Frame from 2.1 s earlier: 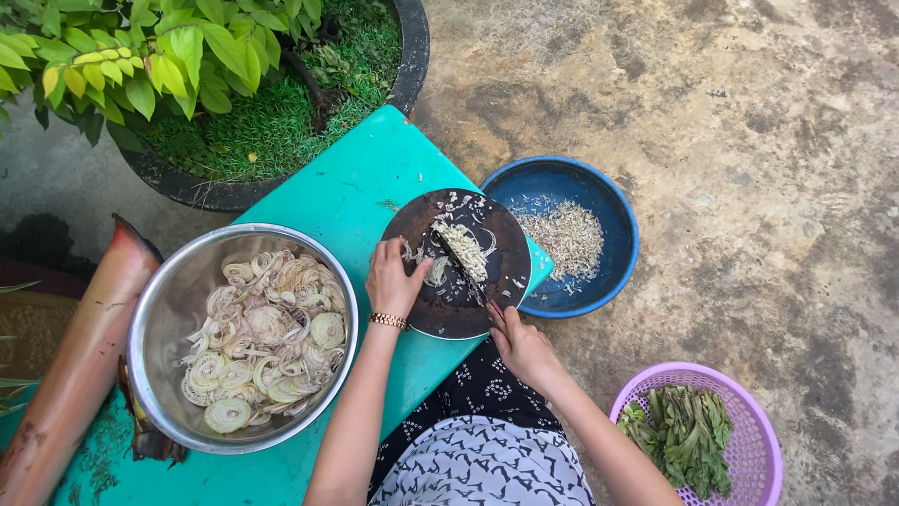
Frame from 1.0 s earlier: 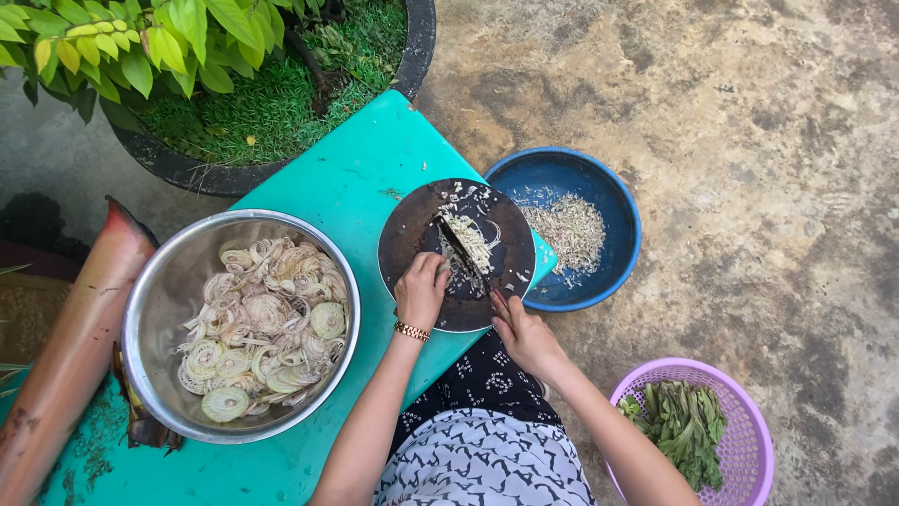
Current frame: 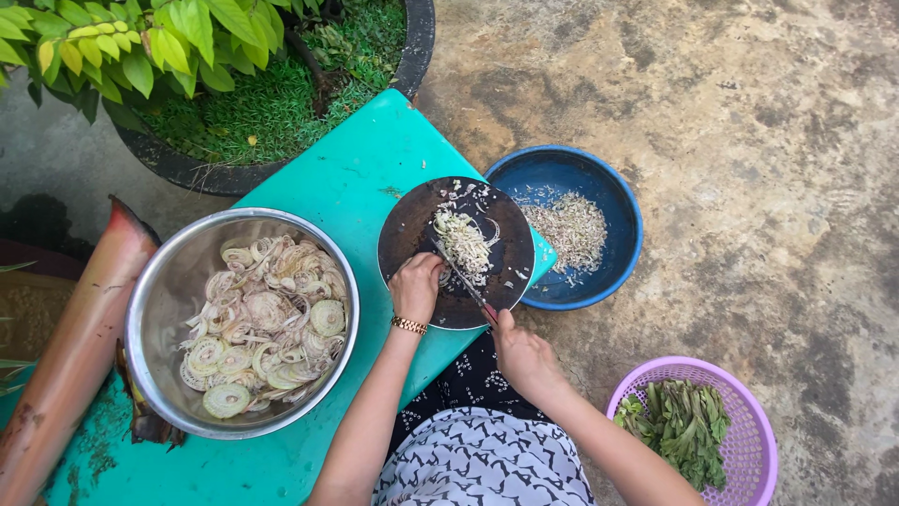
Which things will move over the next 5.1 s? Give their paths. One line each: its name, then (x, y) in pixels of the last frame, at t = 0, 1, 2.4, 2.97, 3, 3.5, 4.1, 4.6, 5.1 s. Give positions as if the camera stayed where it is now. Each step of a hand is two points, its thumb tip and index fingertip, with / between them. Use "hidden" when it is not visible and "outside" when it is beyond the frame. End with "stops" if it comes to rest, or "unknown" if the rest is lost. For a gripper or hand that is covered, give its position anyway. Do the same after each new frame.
kitchen knife with dark blade: (466, 282) (461, 284) (457, 289) (454, 297) (453, 297) (505, 273) (501, 258) (495, 253) (488, 255)
left hand: (440, 266)/(439, 263) (435, 272)/(437, 268) (429, 279)/(431, 276) (428, 246)/(429, 242) (430, 241)/(431, 236) (457, 225)/(444, 222) (462, 227)/(464, 224) stops
right hand: (495, 333)/(505, 322) (485, 326)/(495, 319) (484, 334)/(494, 323) (479, 341)/(486, 326) (478, 340)/(485, 325) (519, 328)/(528, 314) (519, 302)/(531, 294) (517, 299)/(528, 292) (510, 300)/(520, 289)

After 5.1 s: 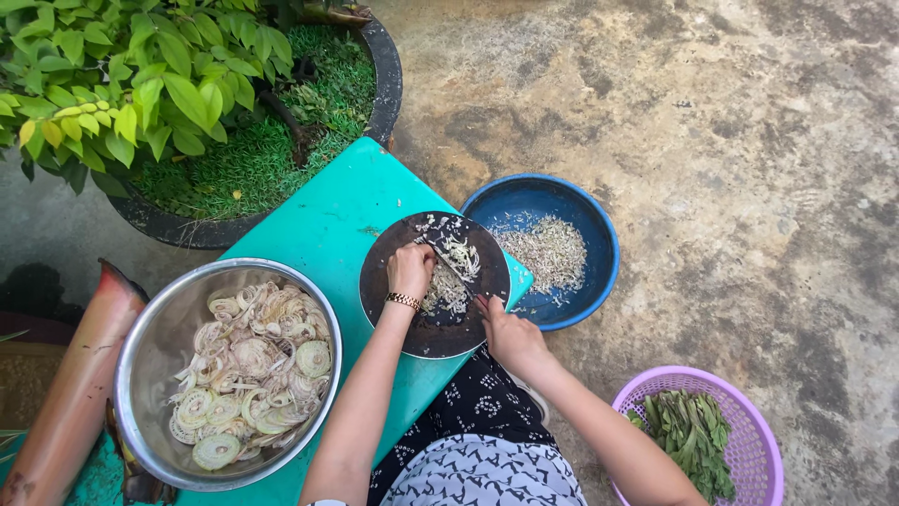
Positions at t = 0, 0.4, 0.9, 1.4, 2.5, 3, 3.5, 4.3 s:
kitchen knife with dark blade: (461, 280) (482, 280) (483, 279) (486, 281) (500, 272) (504, 282) (473, 295) (448, 283)
left hand: (431, 260)/(431, 257) (417, 260)/(418, 257) (426, 272)/(423, 271) (414, 285)/(411, 283) (416, 244)/(410, 231) (428, 223)/(423, 214) (415, 265)/(416, 254) (399, 312)/(395, 295)
right hand: (485, 321)/(495, 309) (494, 309)/(508, 301) (493, 307)/(505, 301) (496, 312)/(507, 301) (510, 310)/(521, 300) (510, 323)/(524, 316) (478, 337)/(489, 324) (469, 326)/(483, 318)

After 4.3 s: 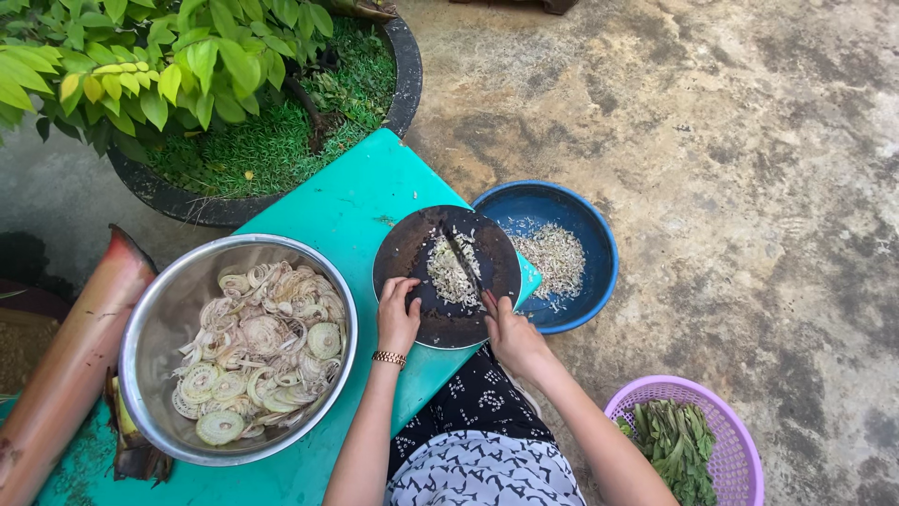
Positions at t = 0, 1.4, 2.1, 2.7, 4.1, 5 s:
kitchen knife with dark blade: (471, 274) (484, 268) (466, 289) (536, 255) (455, 281) (455, 279)
pile of chopped banana blossom: (452, 268) (452, 268) (470, 260) (538, 238) hidden hidden
left hand: (418, 300)/(416, 283) (419, 292)/(409, 269) (416, 284)/(410, 264) (432, 296)/(428, 282) (278, 352)/(271, 341) (266, 303)/(251, 296)
right hand: (488, 318)/(502, 311) (493, 310)/(506, 304) (482, 335)/(487, 321) (544, 296)/(551, 292) (473, 326)/(486, 319) (476, 329)/(488, 321)

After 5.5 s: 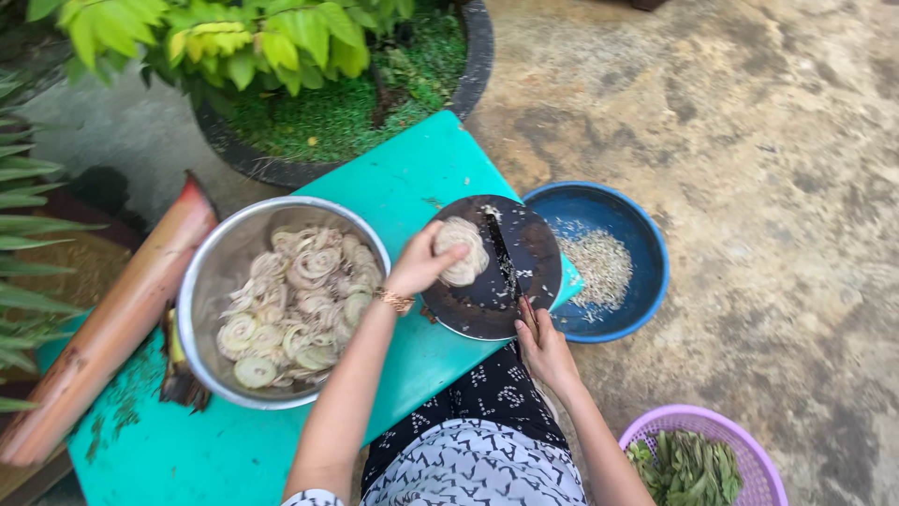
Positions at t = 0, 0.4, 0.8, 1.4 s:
stack of banana blossom slices: (459, 250) (476, 256) stops
left hand: (462, 250)/(455, 232) (477, 252)/(468, 239) (479, 249)/(474, 245) (479, 252)/(480, 242)

